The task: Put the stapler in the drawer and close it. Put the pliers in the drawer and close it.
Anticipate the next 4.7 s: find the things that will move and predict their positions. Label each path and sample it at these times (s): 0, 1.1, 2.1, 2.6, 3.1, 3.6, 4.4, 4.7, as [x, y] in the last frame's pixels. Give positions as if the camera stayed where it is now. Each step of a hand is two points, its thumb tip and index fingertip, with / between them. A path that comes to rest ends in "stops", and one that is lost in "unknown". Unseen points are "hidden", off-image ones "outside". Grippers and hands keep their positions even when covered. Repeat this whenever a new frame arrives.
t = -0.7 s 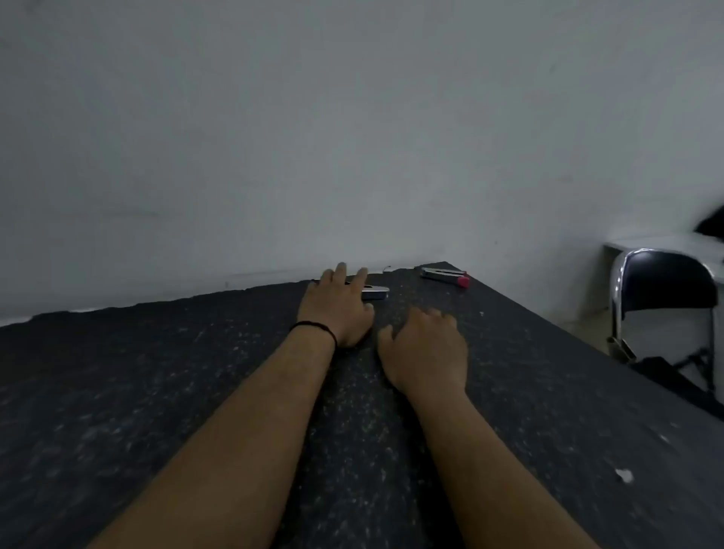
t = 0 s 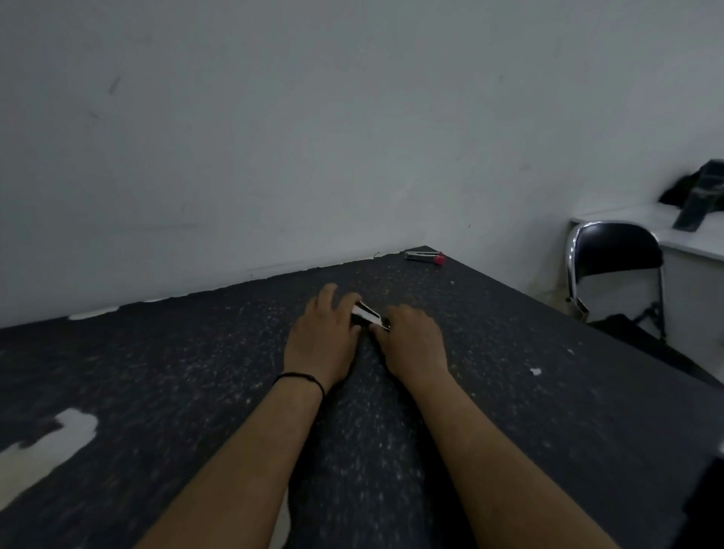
blue and silver stapler: [369, 316] outside outside outside outside stops
left hand: [357, 329]/[355, 301] outside/[555, 513] outside outside outside outside/[538, 483] [430, 333]/[406, 305] [418, 288]/[399, 276]
right hand: [378, 324]/[387, 327] outside outside outside outside outside [446, 326]/[459, 298] [427, 284]/[441, 268]

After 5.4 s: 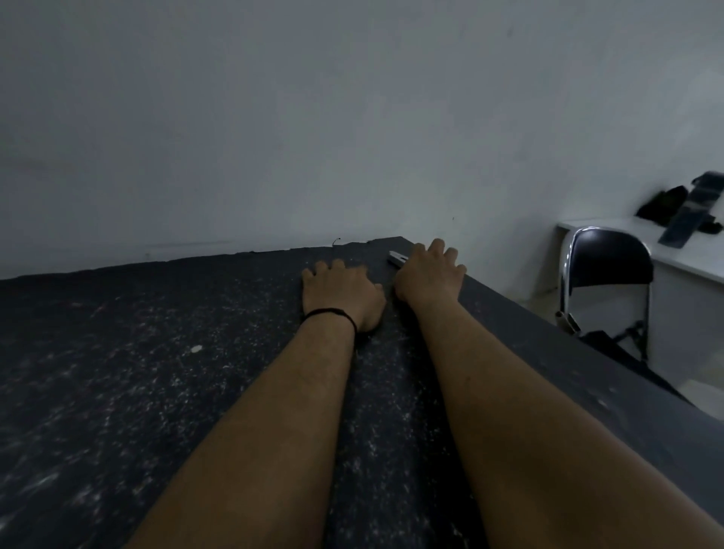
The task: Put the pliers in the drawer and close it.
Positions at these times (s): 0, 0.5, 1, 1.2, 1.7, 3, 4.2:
red and silver plier-like stapler: [405, 261] [481, 327] outside outside outside outside hidden
left hand: [375, 286]/[359, 275] [411, 368]/[392, 368] unknown
right hand: [409, 271]/[419, 257] [494, 345]/[493, 332] outside outside outside outside outside

